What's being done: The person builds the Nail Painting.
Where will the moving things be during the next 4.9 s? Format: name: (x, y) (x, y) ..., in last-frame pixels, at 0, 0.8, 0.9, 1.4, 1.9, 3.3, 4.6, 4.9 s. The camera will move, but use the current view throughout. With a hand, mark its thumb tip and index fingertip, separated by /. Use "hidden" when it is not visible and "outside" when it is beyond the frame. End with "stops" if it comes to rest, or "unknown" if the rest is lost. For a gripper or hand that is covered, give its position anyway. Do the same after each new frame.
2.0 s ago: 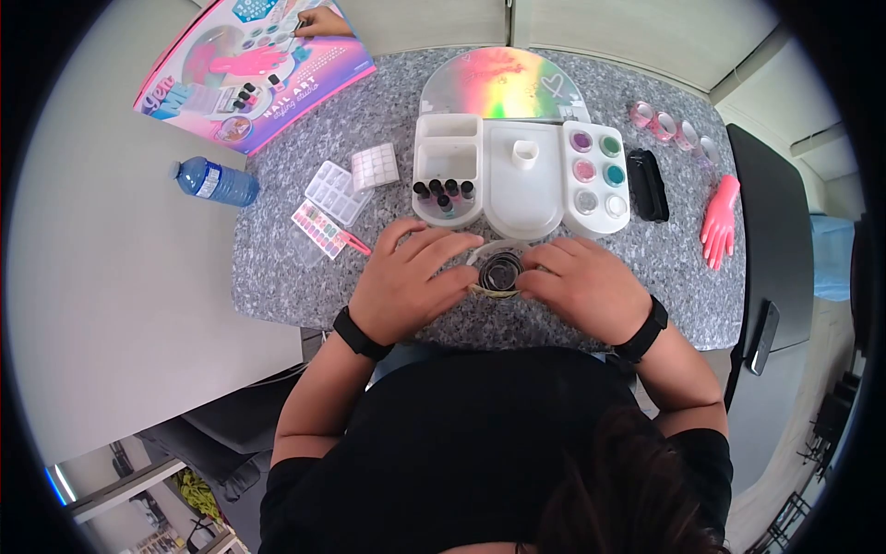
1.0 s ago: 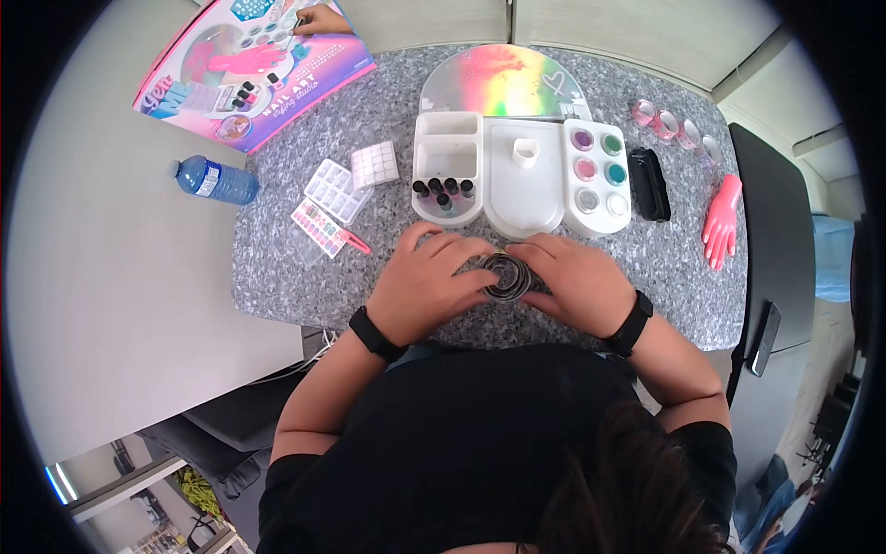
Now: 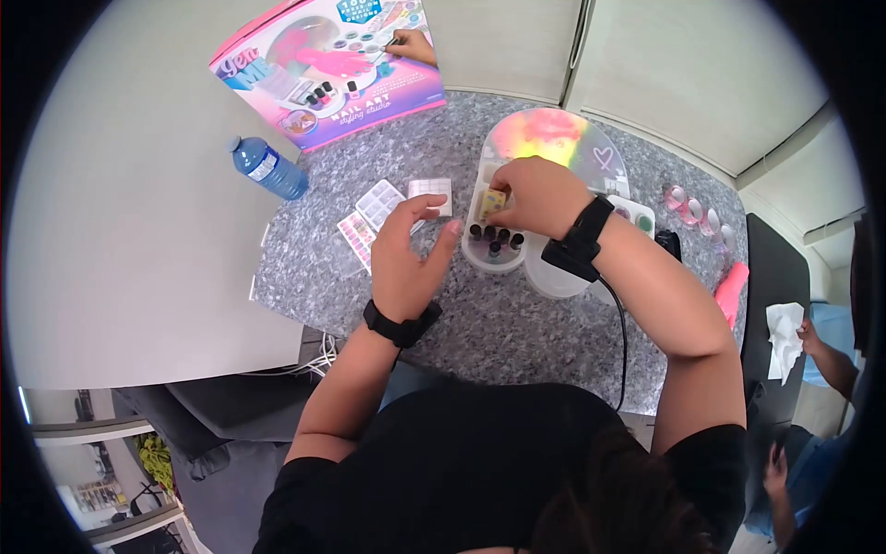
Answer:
pink sticker roll: (674, 198) (672, 197) (674, 194) (657, 214) (573, 336) (562, 326) (571, 321) (575, 322)
pink sticker roll: (691, 212) (691, 212) (691, 212) (691, 212) (691, 212) (565, 329) (563, 321) (566, 321)
pale pink sticker roll: (709, 223) (709, 223) (709, 223) (709, 223) (709, 223) (709, 223) (635, 314) (604, 328)
lilac sticker roll: (725, 237) (725, 237) (725, 237) (725, 237) (725, 237) (725, 237) (660, 313) (656, 317)
left hand: (451, 222)/(439, 197) (460, 239)/(454, 213) (469, 242)/(462, 215) (491, 264)/(500, 243) (517, 299)/(534, 293) (548, 337)/(562, 302) (550, 318)/(550, 298) (562, 330)/(574, 307)
right hand: (492, 222)/(502, 191) (680, 209)/(686, 193) (677, 206)/(684, 189) (661, 227)/(665, 220) (668, 263)/(673, 247) (575, 348)/(567, 336) (658, 335)/(658, 327) (618, 350)/(622, 344)

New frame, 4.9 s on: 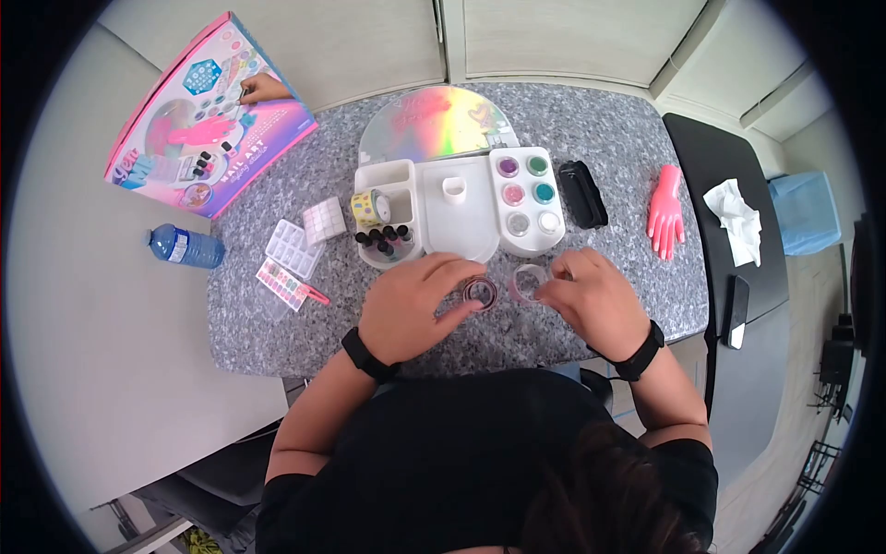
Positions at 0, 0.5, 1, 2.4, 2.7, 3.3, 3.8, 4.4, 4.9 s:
pink sticker roll: (479, 292) (479, 291) (482, 290) (493, 298) (484, 291) (471, 302) (468, 311) (465, 304) hidden
pink sticker roll: (479, 292) (478, 291) (481, 290) (493, 298) (484, 291) (470, 301) (467, 311) (464, 304) hidden
pale pink sticker roll: (529, 284) (480, 291) (482, 290) (493, 298) (484, 291) (471, 302) (468, 311) (464, 304) hidden
lilac sticker roll: (572, 255) (570, 264) (567, 271) (494, 293) (489, 292) (471, 297) (467, 309) (460, 303) (363, 208)
left hand: (476, 303)/(478, 276) (453, 308)/(452, 292) (466, 313)/(462, 293) (463, 313)/(463, 299) (467, 314)/(470, 292) (459, 332)/(454, 308) (454, 326)/(465, 293) (449, 322)/(453, 309) (317, 231)/(294, 207)
right hand: (550, 301)/(551, 294) (501, 311)/(510, 293) (500, 315)/(499, 301) (523, 321)/(516, 311) (509, 322)/(505, 292) (495, 321)/(488, 288) (501, 318)/(483, 282) (481, 317)/(473, 282) (400, 206)/(395, 183)

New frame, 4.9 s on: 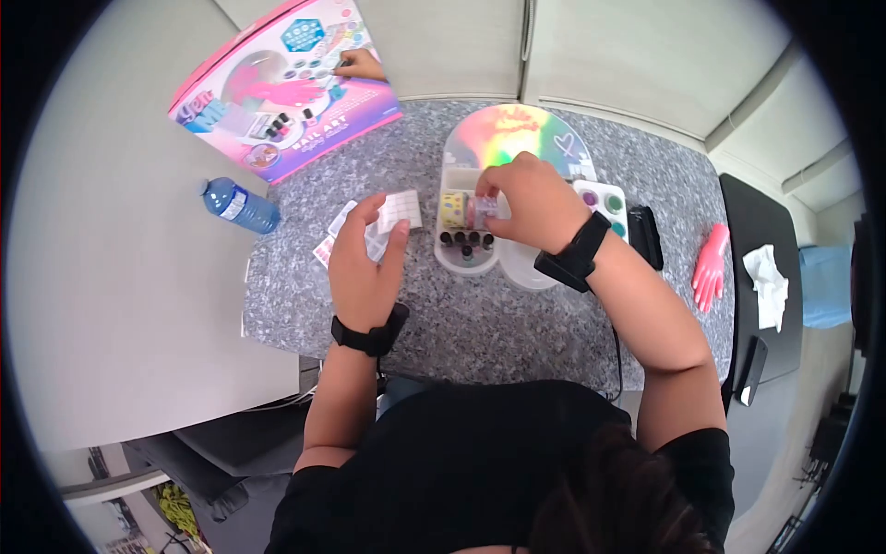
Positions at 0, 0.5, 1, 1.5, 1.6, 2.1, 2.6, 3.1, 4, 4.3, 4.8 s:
yellow patterned sticker roll: (454, 209) (454, 209) (454, 209) (463, 176) (460, 178) (452, 179) (458, 179) (445, 184) (439, 216) stops
small translucent nail tray: (400, 211) (404, 213) (416, 185) (470, 151) (467, 154) (460, 159) (430, 178) (425, 186) hidden hidden hidden
white compartment nail tray: (354, 224) (354, 224) (354, 224) (371, 232) (374, 228) (403, 233) (414, 240) (414, 240) (414, 167) (454, 163) (438, 161)
left hand: (406, 221)/(384, 192) (399, 229)/(396, 174) (390, 217)/(344, 147) (383, 262)/(340, 188) (384, 262)/(345, 187) (417, 248)/(396, 189) (431, 177)/(424, 166) (424, 184)/(419, 176) (400, 228)/(383, 159) (336, 249)/(317, 210) (344, 266)/(321, 220)
right hand: (489, 215)/(487, 192) (480, 196)/(468, 166) (440, 177)/(435, 163) (488, 150)/(494, 138) (486, 150)/(490, 140) (476, 162)/(479, 154) (478, 189)/(439, 155) (457, 199)/(437, 158) (434, 165)/(430, 126) (476, 162)/(472, 131) (456, 166)/(445, 132)

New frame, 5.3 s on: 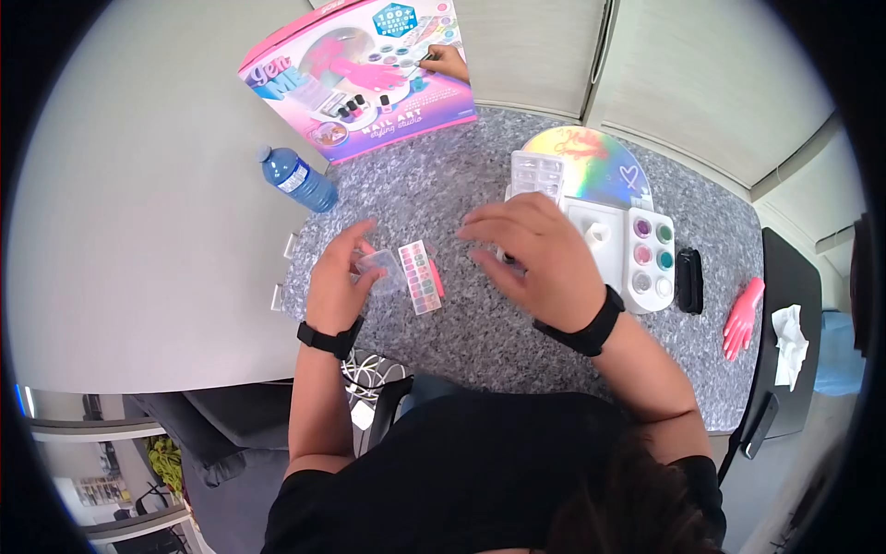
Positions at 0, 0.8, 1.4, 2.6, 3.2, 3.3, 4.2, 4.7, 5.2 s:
clear plastic nail tray: (381, 271) (536, 183) hidden hidden hidden hidden hidden hidden hidden
colorful press-on nail sheet: (419, 277) (420, 279) (469, 245) (536, 191) stops
pink tweezers: (436, 278) (436, 278) (436, 278) (432, 278) (458, 256) (466, 256) (520, 254) (562, 209) (560, 208)
left hand: (380, 281)/(371, 218) (417, 292)/(403, 220) (430, 256)/(415, 200) (415, 263)/(418, 253) (408, 258)/(406, 252) (425, 257)/(424, 252) (487, 255)/(492, 243) (491, 249)/(485, 220) (496, 271)/(495, 243)
right hand: (487, 250)/(473, 226) (543, 189)/(547, 177) (491, 242)/(487, 228) (446, 301)/(451, 280) (502, 266)/(499, 251) (514, 269)/(512, 252) (531, 260)/(529, 241) (568, 204)/(569, 202) (558, 201)/(562, 198)

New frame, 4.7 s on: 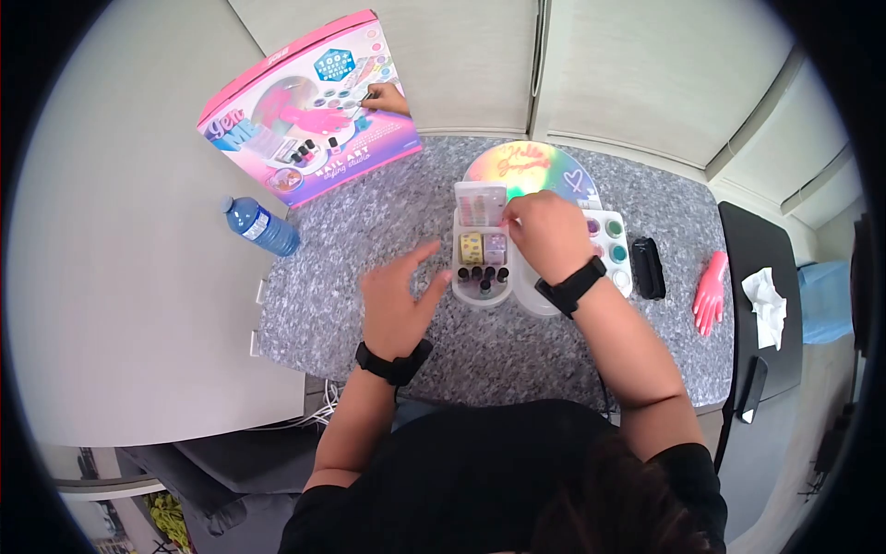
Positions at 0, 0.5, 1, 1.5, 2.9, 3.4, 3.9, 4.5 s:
pink practice hand: (710, 292) (710, 292) (712, 283) (592, 244) (548, 254) stops
holographic semicircular mirror: (532, 173) (532, 173) (532, 173) (532, 173) (532, 173) (539, 157) (548, 176) (547, 183)
left hand: (444, 271)/(435, 244) (454, 291)/(450, 264) (453, 292)/(452, 253) (460, 290)/(451, 246) (449, 176)/(456, 175) (461, 182)/(467, 176) (451, 194)/(461, 180) (449, 189)/(465, 177)
right hand: (513, 217)/(514, 215) (504, 215)/(508, 212) (691, 286)/(726, 265) (585, 272)/(603, 219) (621, 159)/(601, 168) (609, 185)/(602, 169) (622, 202)/(616, 194) (621, 199)/(615, 197)

